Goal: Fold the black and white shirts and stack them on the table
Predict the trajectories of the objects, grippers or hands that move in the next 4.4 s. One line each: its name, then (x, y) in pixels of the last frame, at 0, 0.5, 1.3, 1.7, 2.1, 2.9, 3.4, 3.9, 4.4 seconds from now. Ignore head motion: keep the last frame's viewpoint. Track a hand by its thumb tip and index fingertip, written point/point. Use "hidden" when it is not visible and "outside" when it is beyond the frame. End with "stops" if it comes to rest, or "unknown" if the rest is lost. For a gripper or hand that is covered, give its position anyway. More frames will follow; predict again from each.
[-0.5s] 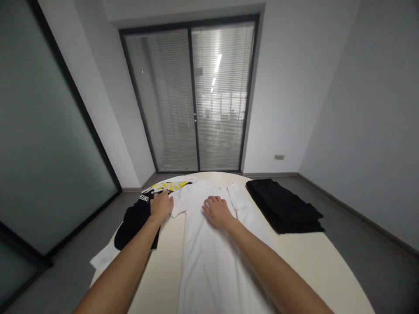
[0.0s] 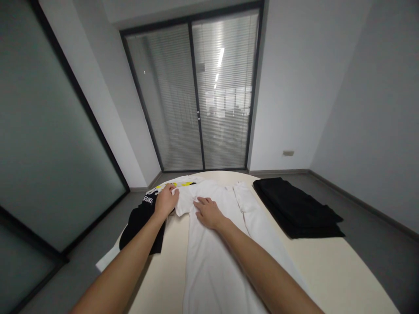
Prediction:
white T-shirt: (225, 240) (225, 240) (222, 235) (224, 236) (225, 236) (229, 235) (236, 232) stops
left hand: (176, 190)/(176, 190) (201, 201)/(203, 199) (187, 213)/(190, 211) (189, 212)/(190, 212) (192, 210)/(191, 210) (204, 221)/(203, 213) (218, 232)/(222, 228) (227, 245)/(232, 245) (229, 252)/(243, 251)
right hand: (198, 214)/(194, 204) (209, 187)/(205, 189) (204, 187)/(202, 180) (205, 188)/(202, 184) (203, 196)/(202, 197) (205, 193)/(207, 193) unknown

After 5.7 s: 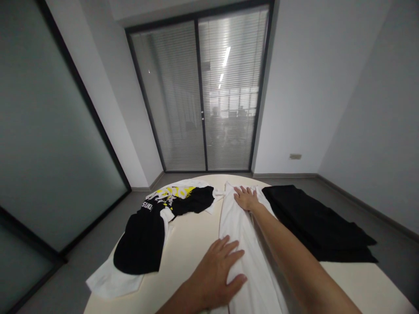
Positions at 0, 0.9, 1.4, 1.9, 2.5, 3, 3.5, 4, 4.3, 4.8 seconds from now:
white T-shirt: (249, 242) (243, 239) (249, 242) (244, 237) (255, 256) (253, 273) (258, 295) (262, 291) (260, 289) (259, 287)
left hand: (243, 282)/(246, 254) (244, 284)/(245, 256) (243, 286)/(245, 260) (241, 289)/(241, 268) (232, 289)/(226, 275) (219, 294)/(211, 266) outside outside outside outside
right hand: (236, 195)/(236, 188) (221, 191)/(216, 183) (234, 195)/(230, 189) (232, 188)/(228, 183) (244, 211)/(246, 211) (237, 234)/(240, 217) (240, 257)/(238, 229) (241, 251)/(233, 245) (239, 246)/(233, 245) (242, 243)/(236, 242)

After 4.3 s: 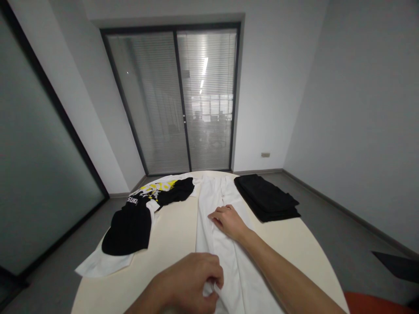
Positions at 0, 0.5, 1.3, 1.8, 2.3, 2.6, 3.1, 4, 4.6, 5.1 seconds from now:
left hand: (211, 301)/(218, 295) (210, 303)/(221, 299) outside outside outside outside (237, 313)/outside (200, 239)/(205, 228) (214, 261)/(225, 253) (226, 272)/(234, 262)
right hand: (214, 218)/(210, 220) (216, 216)/(212, 217) (217, 215)/(211, 213) (219, 209)/(214, 208) (218, 212)/(216, 210) (219, 212)/(215, 209) (219, 215)/(215, 212) (216, 280)/(206, 269) (225, 241)/(224, 244) (231, 229)/(229, 227)

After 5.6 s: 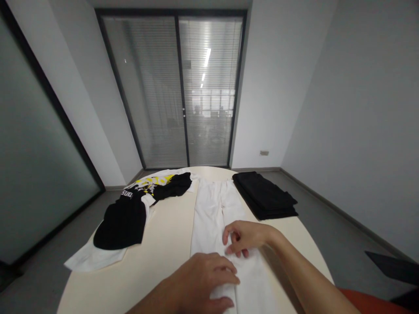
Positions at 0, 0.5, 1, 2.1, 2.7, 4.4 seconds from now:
left hand: (230, 307)/(240, 283) (222, 299)/(232, 258) (224, 308)/(235, 260) (237, 310)/(237, 307) (235, 306)/(249, 301) unknown
right hand: (226, 251)/(224, 244) (218, 207)/(219, 211) (219, 203)/(219, 202) (229, 208)/(220, 201) (226, 207)/(218, 200) (224, 209)/(219, 199)

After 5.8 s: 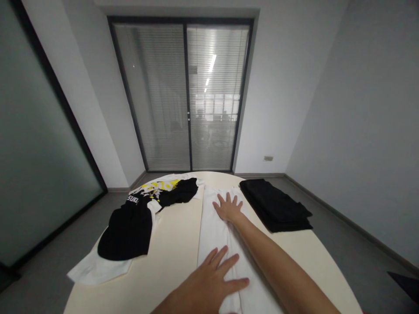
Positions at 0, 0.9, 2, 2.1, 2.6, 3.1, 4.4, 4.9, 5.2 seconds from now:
white T-shirt: (229, 244) (226, 230) (238, 256) (238, 256) (236, 249) (235, 242) (236, 265) (235, 263) (237, 277)
left hand: outside/(248, 281) (231, 290)/(244, 274) outside outside (237, 274)/(233, 273) (221, 241)/(223, 247) (217, 290)/(223, 274) (213, 257)/(217, 239) (218, 282)/(222, 272)
right hand: (214, 201)/(219, 194) (221, 184)/(220, 182) (237, 233)/(232, 224) (236, 233)/(235, 231) (258, 287)/(243, 268) (237, 245)/(235, 242) (245, 269)/(241, 263) (237, 239)/(237, 237) (245, 265)/(243, 261)

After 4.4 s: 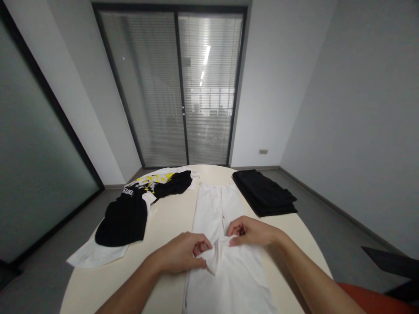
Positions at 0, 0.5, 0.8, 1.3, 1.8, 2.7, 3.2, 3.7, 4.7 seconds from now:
white T-shirt: (224, 244) (224, 243) (224, 253) (225, 255) (225, 259) (225, 263) (224, 260) (224, 258) (228, 238)
left hand: (206, 265)/(212, 252) (204, 239)/(207, 223) (207, 258)/(211, 251) (202, 242)/(207, 228) (201, 227)/(204, 222) (201, 228)/(202, 222) (198, 219)/(197, 213) (193, 222)/(199, 214) (204, 240)/(202, 230)
right hand: (231, 246)/(229, 243) (226, 222)/(226, 222) (231, 242)/(231, 241) (225, 229)/(224, 226) (224, 215)/(222, 215) (229, 218)/(224, 212) (233, 212)/(230, 206) (236, 208)/(232, 203) (227, 228)/(224, 210)

